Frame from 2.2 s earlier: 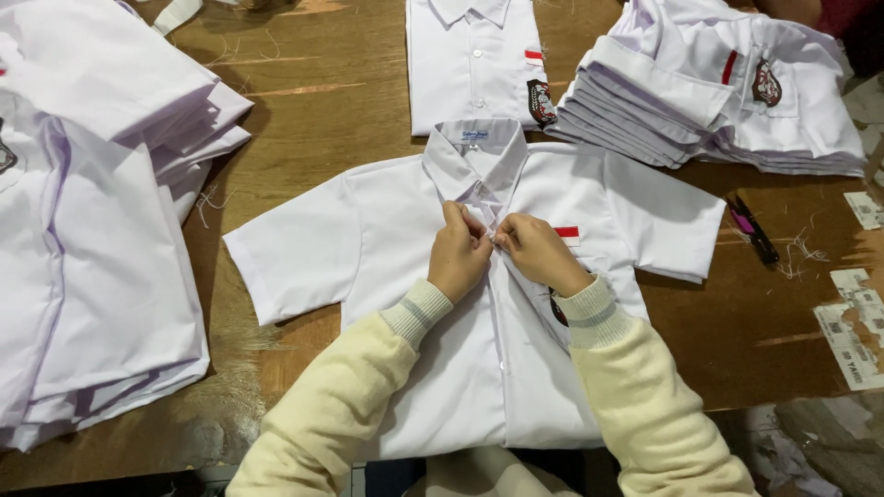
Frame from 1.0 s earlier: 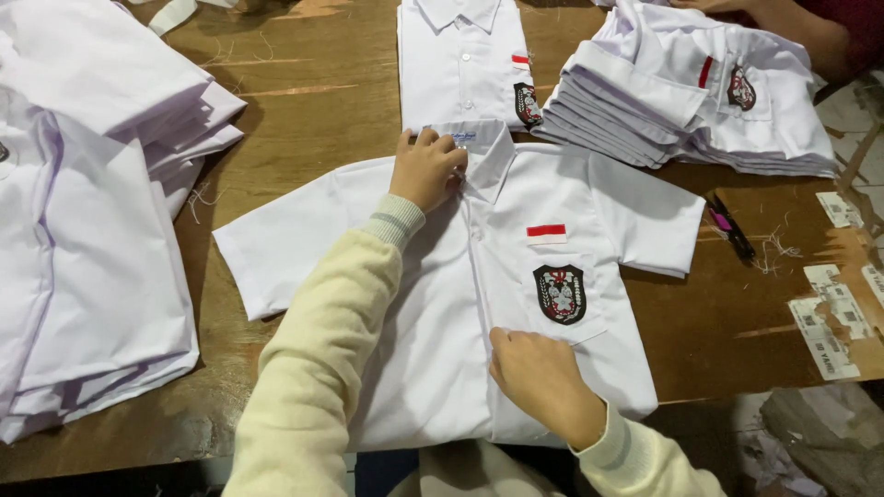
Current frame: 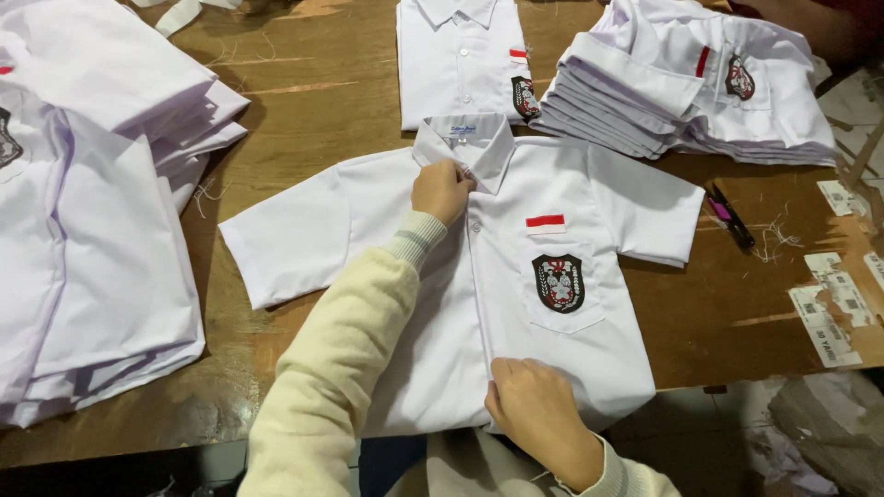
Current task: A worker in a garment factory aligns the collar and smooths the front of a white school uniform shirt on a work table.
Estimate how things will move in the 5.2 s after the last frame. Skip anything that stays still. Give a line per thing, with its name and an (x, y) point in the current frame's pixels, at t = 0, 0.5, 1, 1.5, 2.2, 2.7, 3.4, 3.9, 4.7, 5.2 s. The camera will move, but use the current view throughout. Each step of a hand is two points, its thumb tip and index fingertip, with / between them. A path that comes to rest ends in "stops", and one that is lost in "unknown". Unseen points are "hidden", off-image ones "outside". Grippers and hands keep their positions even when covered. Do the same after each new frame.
left hand: (469, 184)/(460, 187) (468, 179)/(455, 162) (490, 218)/(487, 205) (491, 151)/(480, 147) (497, 145)/(485, 135) (482, 228)/(476, 198) (479, 239)/(479, 192) (485, 236)/(494, 201) (349, 168)/(340, 161) (343, 124)/(332, 125)
right hand: (497, 385)/(508, 392) (499, 402)/(504, 397) (472, 381)/(477, 322) (507, 375)/(503, 329) (508, 334)/(511, 284) (507, 335)/(510, 286) (495, 334)/(498, 291) (459, 388)/(470, 323) (579, 151)/(579, 138) (622, 131)/(632, 123)

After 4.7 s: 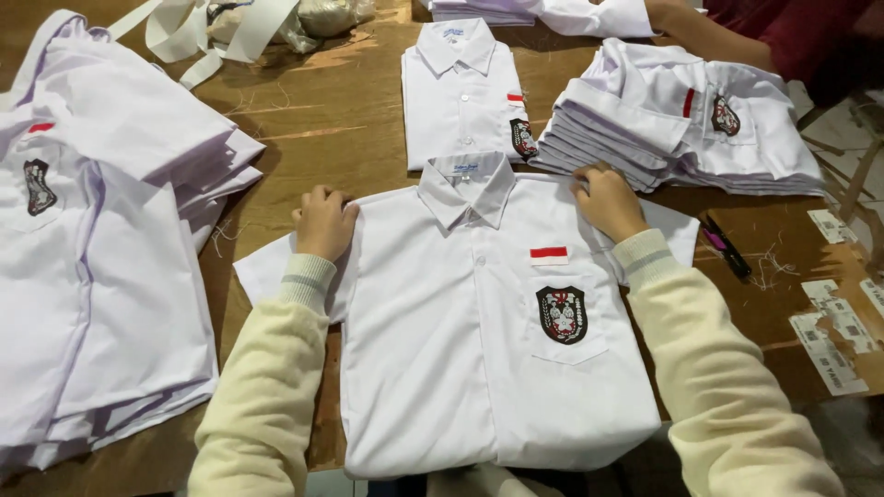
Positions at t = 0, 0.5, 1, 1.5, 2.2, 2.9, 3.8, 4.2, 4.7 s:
white short-sleeved uniform shirt: (481, 309) (484, 305) (478, 241) (474, 264) (478, 270) (477, 271) (483, 264) stops
left hand: (356, 207)/(347, 200) (352, 171)/(342, 172) (327, 71)/(314, 77) (454, 214)/(460, 203) (467, 228)/(468, 196) (469, 308)/(466, 290) (479, 253)/(472, 249) stops
right hand: (575, 187)/(575, 175) (615, 170)/(624, 163) (607, 76)/(607, 60) (514, 175)/(514, 136) (472, 384)/(476, 331) (471, 260)/(486, 252) (492, 253)/(492, 249) (491, 253)/(492, 248) (490, 251)/(487, 245)

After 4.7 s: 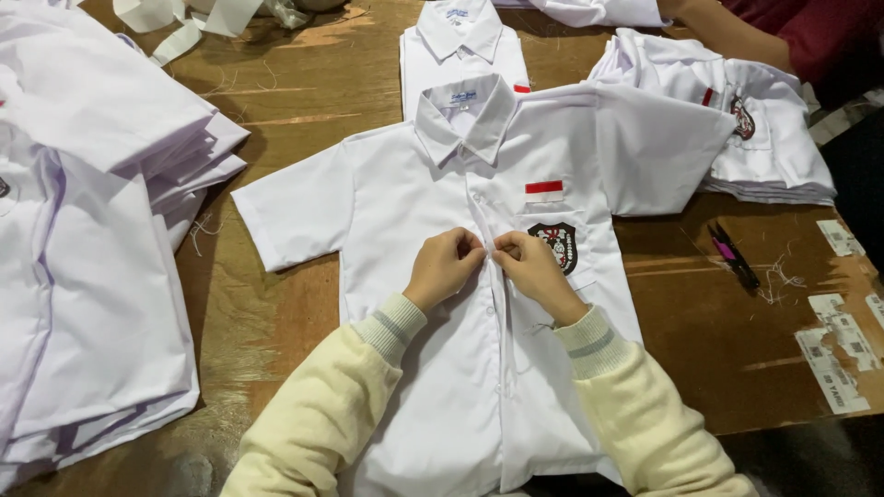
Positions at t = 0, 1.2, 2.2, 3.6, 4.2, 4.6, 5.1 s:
right hand: (494, 256)/(490, 248) (491, 254)/(506, 233) (487, 256)/(506, 231) (486, 256)/(508, 223) (484, 261)/(499, 225) (487, 253)/(499, 231) (484, 253)/(493, 243)

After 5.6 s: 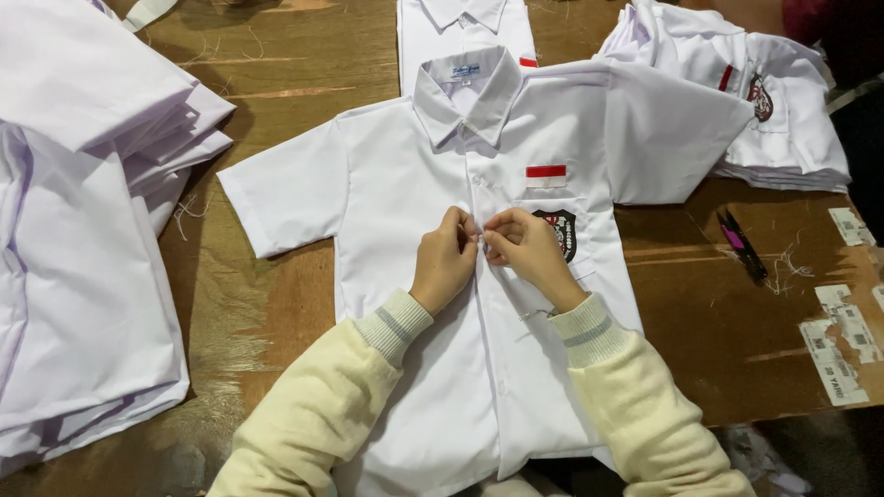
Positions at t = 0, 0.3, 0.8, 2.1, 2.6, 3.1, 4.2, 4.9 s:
left hand: (473, 241)/(470, 234) (488, 253)/(477, 237) (480, 251)/(473, 240) (480, 248)/(457, 227) (481, 247)/(451, 233) (476, 240)/(453, 237) (475, 241)/(455, 234) (482, 238)/(455, 233)

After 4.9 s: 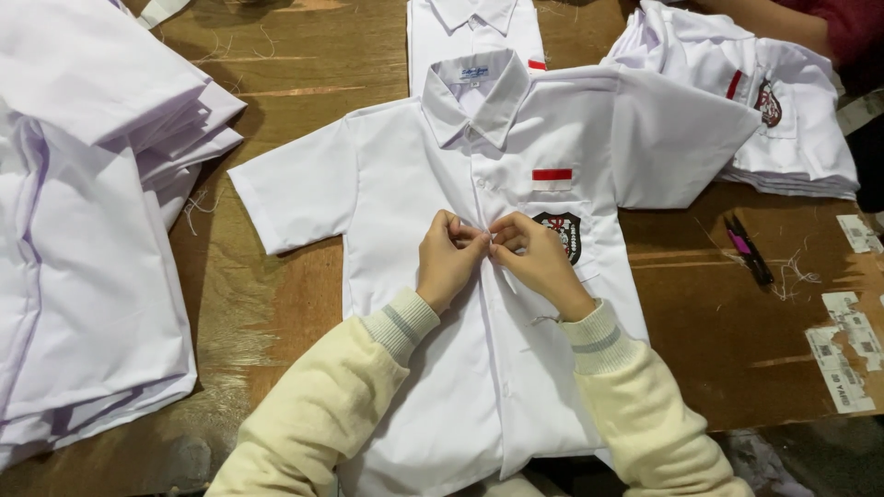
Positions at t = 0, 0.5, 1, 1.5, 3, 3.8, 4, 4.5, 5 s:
right hand: (491, 252)/(490, 231) (491, 252)/(493, 234) (489, 253)/(490, 234) (489, 252)/(490, 235) (495, 238)/(490, 227) (492, 232)/(493, 231) (494, 232)/(495, 234) (496, 231)/(495, 236) (494, 241)/(492, 232)

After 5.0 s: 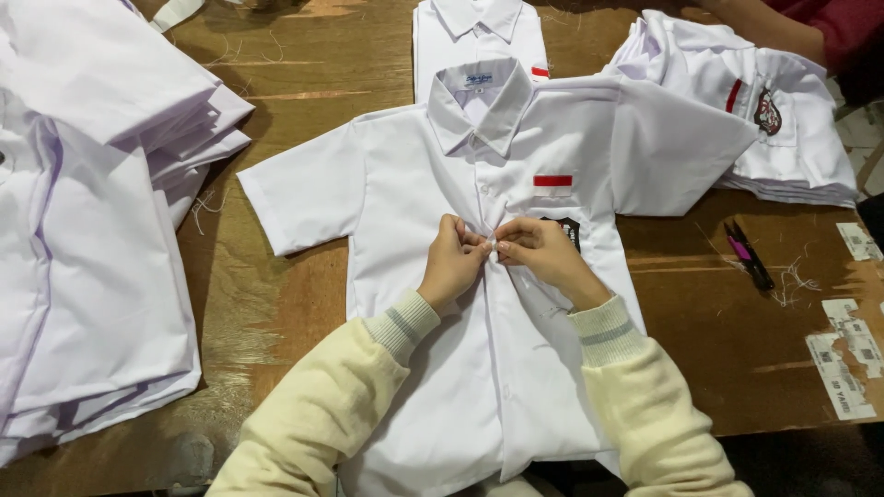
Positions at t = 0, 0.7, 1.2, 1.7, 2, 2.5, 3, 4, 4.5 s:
left hand: (488, 246)/(467, 234) (488, 255)/(478, 240) (473, 225)/(473, 205) (470, 188)/(473, 182) (497, 214)/(500, 178) (493, 193)/(501, 167) (497, 245)/(495, 234) (353, 290)/(334, 293) (363, 248)/(344, 244)
right hand: (495, 244)/(493, 235) (492, 256)/(495, 239) (481, 409)/(513, 389) (490, 411)/(500, 398) (468, 412)/(479, 349) (468, 444)/(482, 375) (487, 363)/(499, 303) (618, 281)/(633, 283) (621, 224)/(633, 230)

